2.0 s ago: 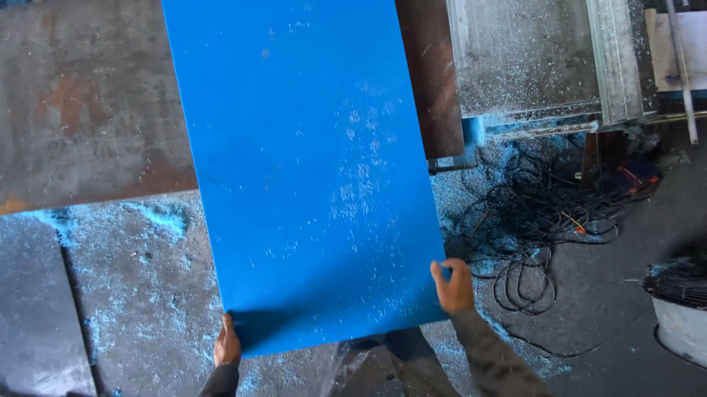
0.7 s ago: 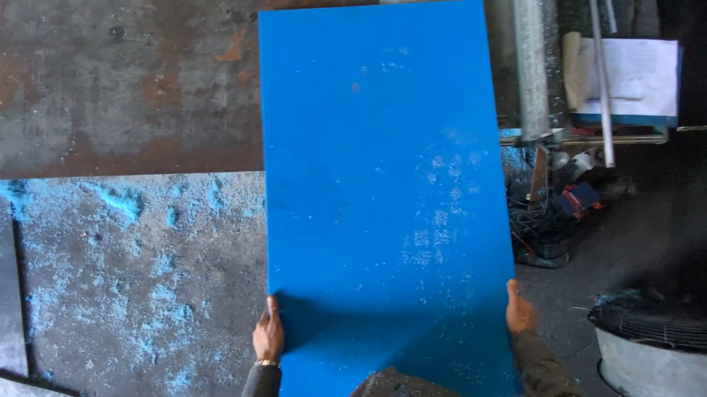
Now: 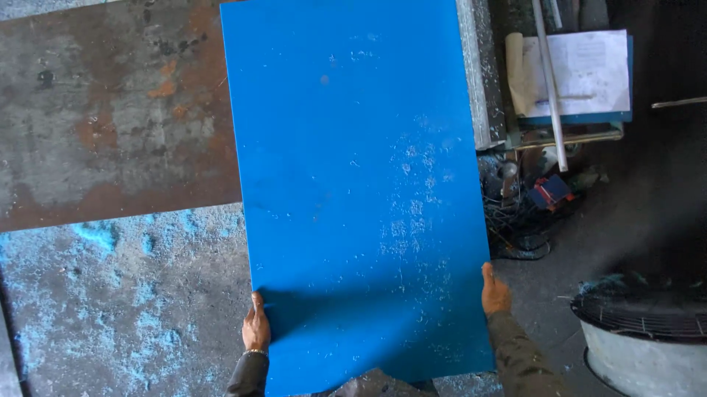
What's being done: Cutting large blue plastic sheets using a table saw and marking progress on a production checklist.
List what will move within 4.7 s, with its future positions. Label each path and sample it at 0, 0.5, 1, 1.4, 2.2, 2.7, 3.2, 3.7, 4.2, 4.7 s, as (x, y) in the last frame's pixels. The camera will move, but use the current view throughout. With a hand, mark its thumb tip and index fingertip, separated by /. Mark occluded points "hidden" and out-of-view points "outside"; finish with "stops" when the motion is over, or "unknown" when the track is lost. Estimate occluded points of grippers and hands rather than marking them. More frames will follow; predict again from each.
large blue plastic sheet: (358, 182) (367, 182) (364, 179) (366, 173) (370, 168) (372, 167) (368, 164) (370, 162) stops
left hand: (255, 295)/(261, 301) (257, 291)/(262, 293) (257, 287)/(264, 293) (268, 276)/(259, 273) (287, 180)/(252, 174) (286, 180)/(250, 175) (284, 176)/(248, 171) (285, 176)/(249, 172) (286, 175)/(253, 170) (287, 167)/(252, 162)
right hand: (487, 266)/(483, 281) (496, 274)/(494, 272) (494, 263)/(493, 261) (498, 263)/(499, 264) (427, 330)/(420, 329) (428, 334)/(425, 333) (425, 331)/(423, 331) (425, 325)/(422, 321) (426, 338)/(421, 328) (426, 350)/(436, 354)

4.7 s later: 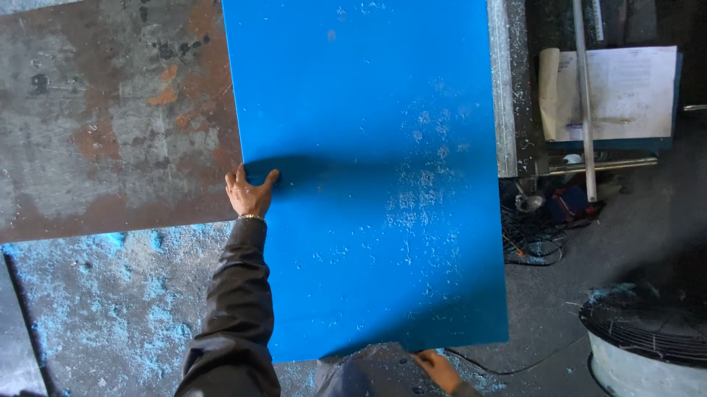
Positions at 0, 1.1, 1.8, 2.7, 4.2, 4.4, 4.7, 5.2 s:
large blue plastic sheet: (368, 163) (383, 166) (388, 164) (396, 143) (365, 119) (363, 102) (393, 114) (405, 127)
left hand: (277, 173)/(240, 166) (322, 328)/(329, 281) (328, 313)/(336, 261) (328, 290)/(334, 236) unknown
right hand: (416, 359)/(425, 362) (473, 322)/(479, 276) (478, 296)/(481, 252) (479, 276)/(480, 231) (402, 189)/(397, 168) (414, 178)/(415, 160) (471, 219)/(473, 174) (484, 214)/(481, 164)

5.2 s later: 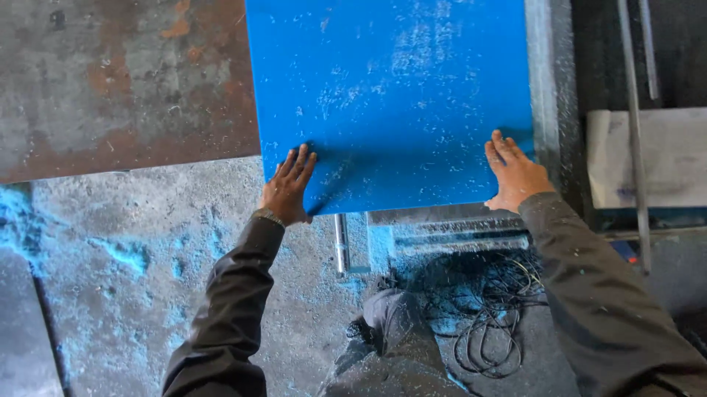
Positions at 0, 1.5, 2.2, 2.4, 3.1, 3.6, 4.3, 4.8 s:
large blue plastic sheet: (392, 94) (396, 78) (400, 75) (404, 77) (408, 89) (342, 82) (340, 52) (327, 38)
blue plastic strip: hidden hidden hidden hidden hidden (466, 73) (465, 21) outside
left hand: (311, 225)/(313, 156) (317, 196)/(316, 135) (321, 168)/(320, 107) (322, 165)/(321, 102) (322, 154)/(324, 91) (322, 142)/(326, 79) (324, 135)/(323, 64) (301, 124)/(295, 65)
right hand: (490, 206)/(487, 143) (497, 175)/(495, 111) (498, 148)/(494, 83) (499, 145)/(496, 80) (501, 134)/(500, 71) (501, 124)/(501, 62) (523, 68)/(525, 24) (485, 263)/(493, 250)

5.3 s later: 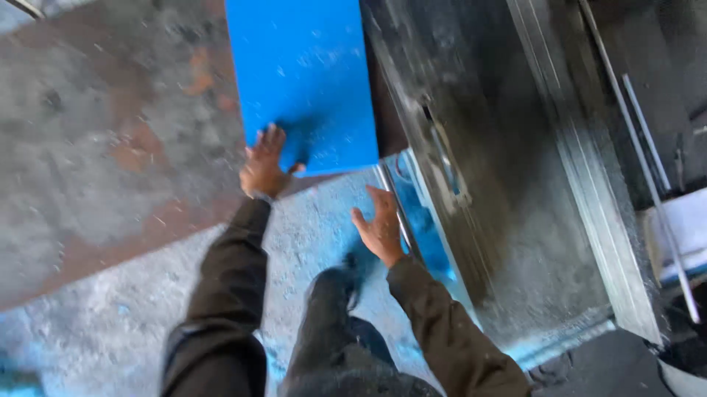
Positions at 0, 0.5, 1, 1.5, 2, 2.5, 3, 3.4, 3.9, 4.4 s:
large blue plastic sheet: (303, 79) (313, 70) (301, 69) (287, 93) (280, 88) (320, 135) (329, 171) (375, 234) (422, 225) (435, 206)
left hand: (302, 170)/(281, 132) (282, 165)/(245, 143) (261, 188)/(229, 170) (179, 127)/(200, 125) (168, 108)/(184, 103) (205, 166)/(219, 163) (292, 271)/(307, 268) (336, 297)/(346, 286) (375, 274)/(363, 278) (386, 266)/(374, 268)
right hand: (353, 211)/(368, 190) (338, 175)/(369, 167) (332, 203)/(360, 185) (374, 198)/(378, 199) (375, 192)/(365, 199) (394, 241)/(397, 256) (432, 279)/(433, 289) (513, 355)/(513, 363) (525, 368)/(517, 357) (537, 350)/(535, 351)

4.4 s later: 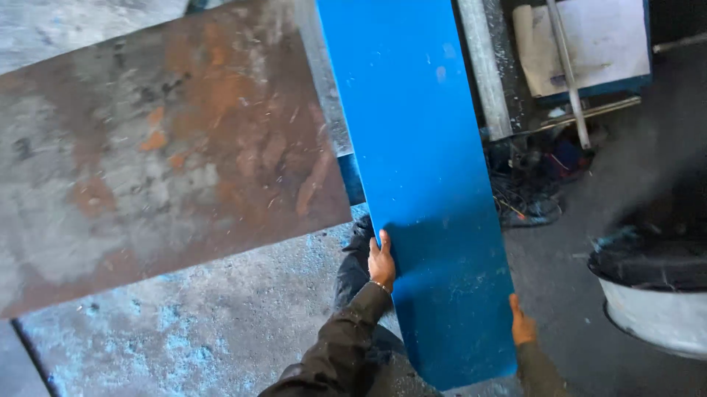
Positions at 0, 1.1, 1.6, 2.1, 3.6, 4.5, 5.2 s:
large blue plastic sheet: (424, 182) (412, 158) (413, 161) (422, 167) stops
left hand: (384, 234)/(374, 238) (430, 173)/(416, 104) (435, 177)/(423, 103) (438, 175)/(427, 100) (435, 169)/(426, 94) (433, 163)/(424, 87) (433, 160)/(428, 82)
right hand: (514, 298)/(514, 302) (482, 331)/(475, 327) (484, 336)/(478, 333) (486, 339)/(477, 333) (484, 343)/(476, 338) (485, 340)/(475, 336) (478, 342)/(479, 337)

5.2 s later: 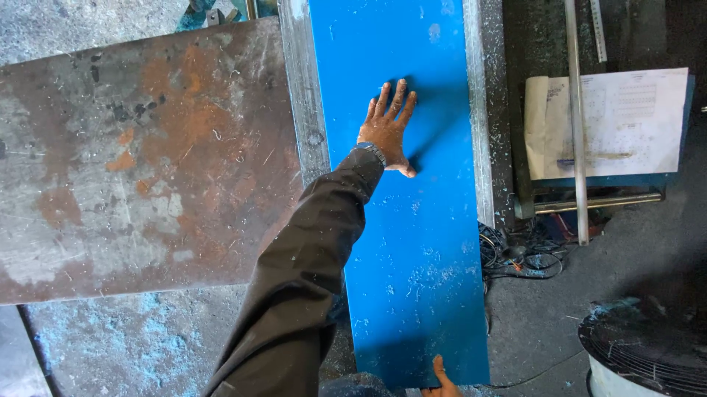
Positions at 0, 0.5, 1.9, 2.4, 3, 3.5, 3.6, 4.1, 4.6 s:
large blue plastic sheet: (404, 176) (399, 175) (395, 175) (410, 152) (423, 97) (445, 78) (446, 70) (444, 34) outside
left hand: (410, 177)/(413, 93) (409, 174)/(412, 88) (432, 227)/(420, 161) (446, 208)/(436, 155) (431, 229)/(448, 185) (438, 172)/(459, 120) (437, 162)/(459, 107) (458, 129)/(457, 82) (425, 207)/(420, 186)
right hand: (439, 355)/(441, 348) (434, 355)/(438, 351) (432, 326)/(434, 323) (443, 292)/(438, 284) (455, 215)/(451, 215) (479, 179)/(486, 132) (482, 162)/(484, 116) (477, 123)/(477, 71) (470, 91)/(470, 34)

